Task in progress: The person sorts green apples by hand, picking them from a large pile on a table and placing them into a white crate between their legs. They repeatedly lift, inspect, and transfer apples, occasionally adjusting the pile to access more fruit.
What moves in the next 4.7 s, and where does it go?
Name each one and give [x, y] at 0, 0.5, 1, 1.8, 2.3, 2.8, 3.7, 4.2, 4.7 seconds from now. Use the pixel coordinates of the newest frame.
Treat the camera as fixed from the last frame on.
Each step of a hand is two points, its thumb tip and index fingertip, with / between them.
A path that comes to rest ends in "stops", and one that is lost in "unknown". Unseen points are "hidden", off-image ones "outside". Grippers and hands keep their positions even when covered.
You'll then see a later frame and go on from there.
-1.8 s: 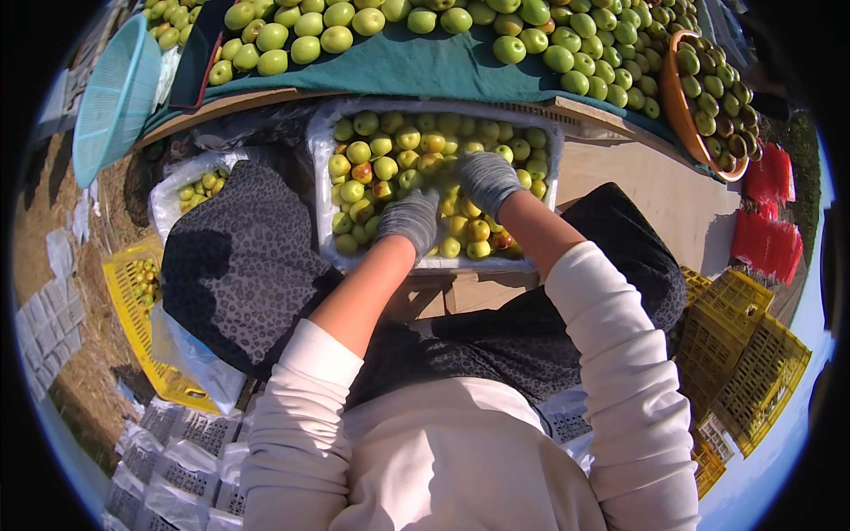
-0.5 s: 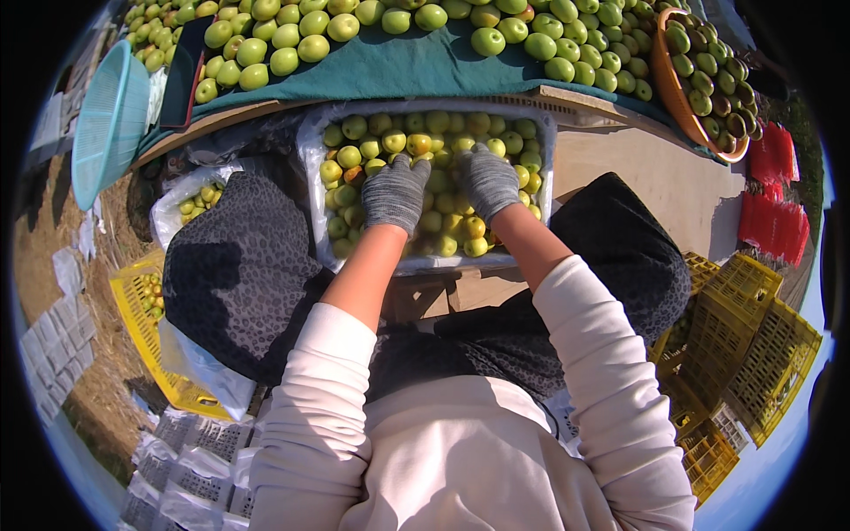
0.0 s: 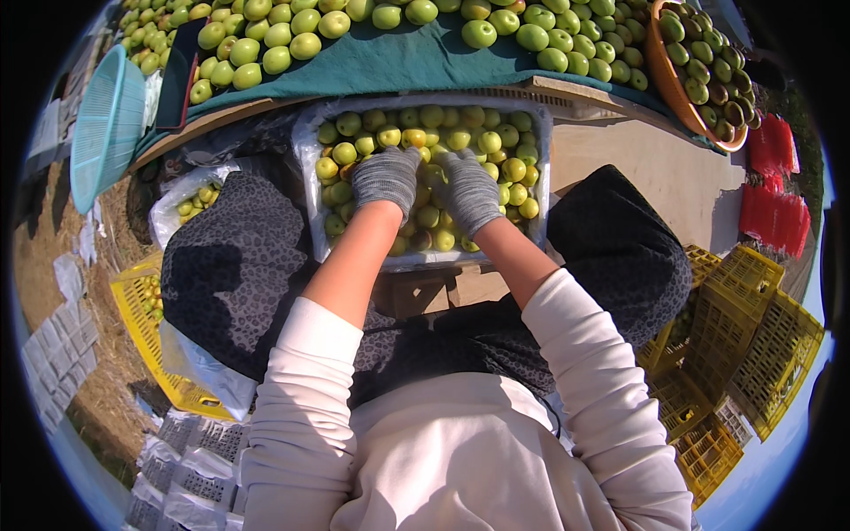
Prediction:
small red-brown apple: hidden hidden hidden hidden hidden hidden [536, 182] [527, 227] [525, 221]
left hand: [401, 175]/[404, 160] [414, 155]/[416, 169] [437, 161]/[445, 167] [403, 173]/[408, 157] [421, 161]/[442, 174] [426, 184]/[421, 173] [472, 190]/[475, 152] [483, 232]/[490, 190] [486, 225]/[489, 182]
right hand: [438, 176]/[442, 163] [439, 190]/[446, 166] [437, 215]/[440, 173] [443, 154]/[446, 143] [453, 206]/[451, 191] [458, 196]/[467, 172] [532, 150]/[526, 143] [530, 210]/[523, 207] [515, 224]/[523, 211]

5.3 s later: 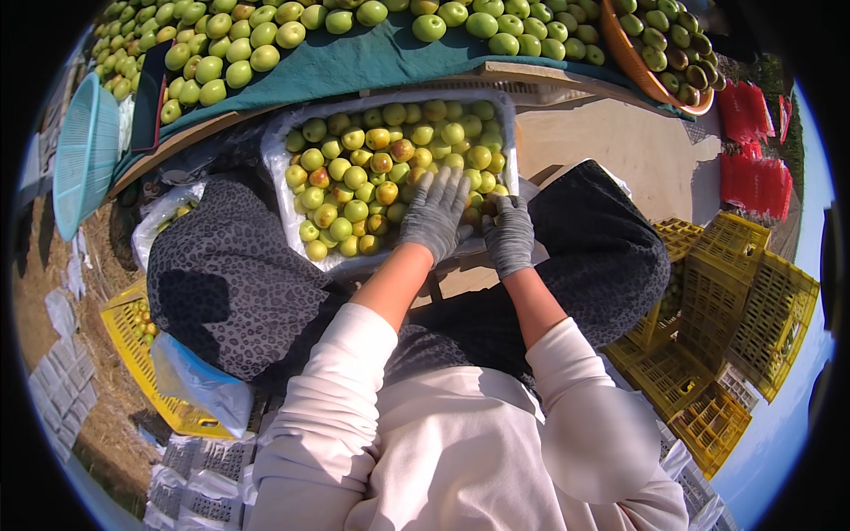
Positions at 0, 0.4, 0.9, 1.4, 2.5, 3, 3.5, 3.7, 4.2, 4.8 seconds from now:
small red-brown apple: [489, 208] [497, 199] [497, 191] hidden hidden hidden hidden hidden hidden hidden
left hand: [468, 228]/[463, 177] [471, 212]/[456, 164] [471, 180]/[466, 162] [454, 217]/[450, 201] [335, 72]/[349, 72] [285, 57]/[306, 54] [287, 65]/[301, 62] [288, 65]/[305, 63] outside outside/[362, 1]
right hand: [489, 218]/[492, 199] [491, 205]/[503, 190] [490, 196]/[502, 183] [471, 192]/[476, 174] [499, 138]/[503, 115] [520, 175]/[515, 179] [503, 218]/[509, 199] [502, 212]/[508, 205] [494, 27]/[498, 2] outside

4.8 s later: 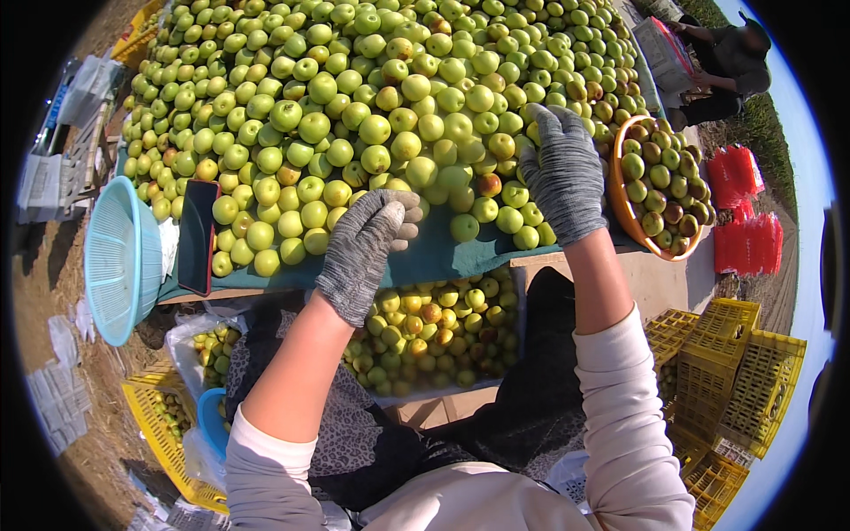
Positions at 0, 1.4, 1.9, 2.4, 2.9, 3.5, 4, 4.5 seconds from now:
yellow apple: hidden hidden hidden [379, 178] [374, 179] [361, 174] [379, 172] [397, 171]
left hand: [398, 203]/[409, 200] [418, 154]/[419, 147] [384, 149]/[395, 144] [367, 131]/[384, 138] [372, 139]/[381, 133] [362, 136]/[377, 134] [426, 121]/[434, 121] [381, 117]/[400, 118]
right hand: [533, 148]/[536, 107] [440, 149]/[418, 109] [513, 173]/[513, 147] [427, 107]/[415, 92] [525, 104]/[528, 81] [503, 49]/[503, 32] [320, 59]/[329, 24] [483, 49]/[504, 26]

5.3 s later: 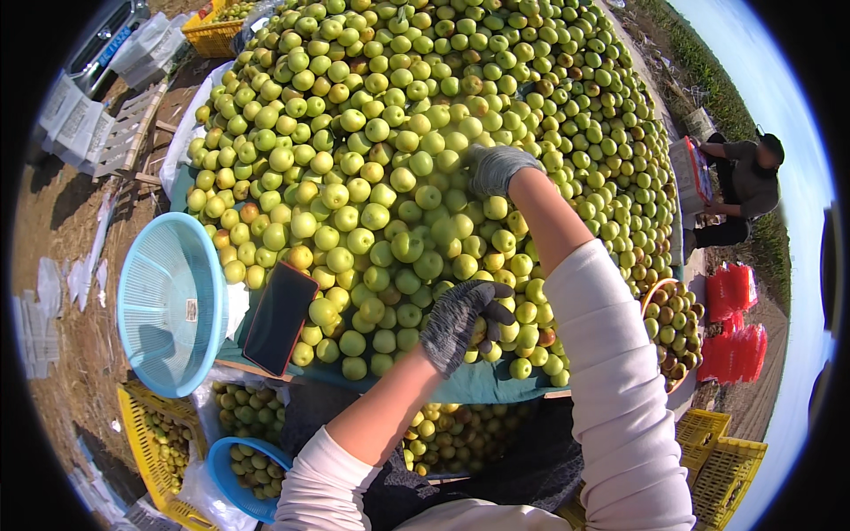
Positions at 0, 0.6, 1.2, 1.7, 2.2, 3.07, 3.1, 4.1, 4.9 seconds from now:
green apple: hidden hidden hidden [410, 326] hidden hidden hidden [427, 273] hidden
left hand: [489, 288]/[507, 293] [488, 286]/[503, 283] [495, 295]/[505, 288] [535, 295]/[539, 298] [500, 272]/[515, 278] [513, 303]/[514, 298] [513, 301]/[514, 294] [414, 243]/[425, 242] [485, 265]/[488, 264]
right hand: [482, 185]/[482, 166] [511, 129]/[517, 128] [481, 103]/[500, 82] [397, 331]/[380, 242] [526, 239]/[520, 219] [468, 185]/[470, 168] [481, 183]/[482, 166] [471, 217]/[468, 194] [339, 342]/[337, 245]

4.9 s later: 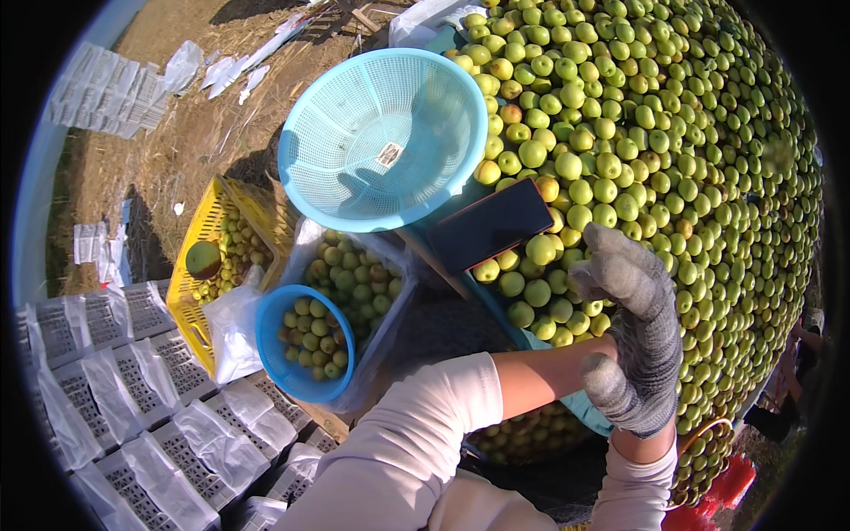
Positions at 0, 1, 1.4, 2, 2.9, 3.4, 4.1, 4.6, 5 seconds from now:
green apple: hidden [632, 342] [634, 350] [635, 364] [626, 353] [631, 364] stops
left hand: [667, 309]/[670, 310] [656, 324]/[653, 320] [654, 334]/[652, 329] [652, 348]/[651, 344] [645, 341]/[645, 333] [647, 350]/[648, 345] [647, 349]/[648, 344] [644, 357]/[646, 352] [645, 358]/[647, 352]
right hand: [674, 313]/[674, 230] [717, 264]/[733, 261] [756, 316]/[765, 316] [750, 354]/[747, 355] [751, 287]/[750, 277] [732, 353]/[730, 361] [748, 328]/[746, 322] [733, 331]/[735, 323] [722, 336]/[732, 328]

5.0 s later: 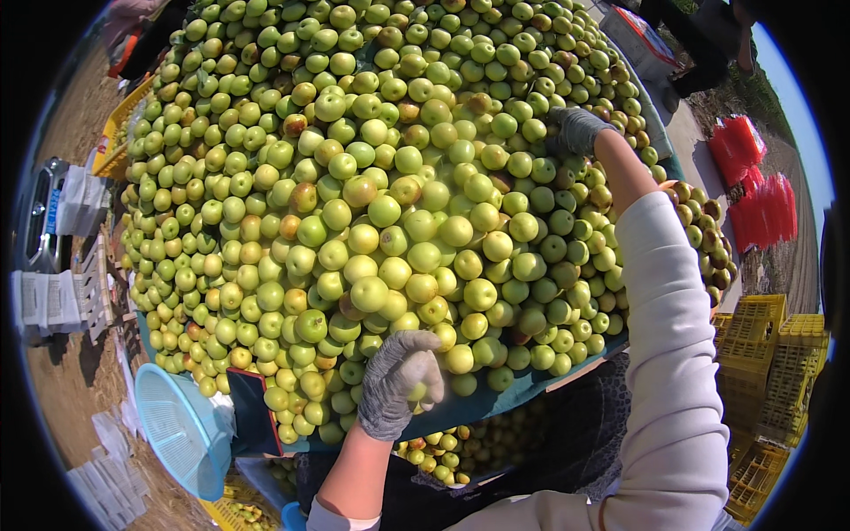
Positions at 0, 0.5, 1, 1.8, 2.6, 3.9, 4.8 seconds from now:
dark red and green apple: hidden [549, 234] [458, 409] [376, 473] [348, 477] [380, 474] [471, 439]
yellow-green apple: hidden [568, 281] [526, 395] hidden hidden hidden hidden
green apple: [416, 392] [420, 395] [436, 427] [366, 488] hidden hidden hidden
left hand: [425, 364]/[431, 346] [430, 364]/[432, 333] [478, 422]/[458, 396] [407, 476]/[373, 461] [376, 487]/[347, 462] [406, 483]/[379, 463] [428, 487]/[407, 465]
right hand: [548, 147]/[549, 124] [573, 218]/[534, 229] [533, 348]/[489, 360] [523, 440]/[522, 438] [465, 458]/[471, 436] [464, 448]/[466, 433] [467, 450]/[470, 425]

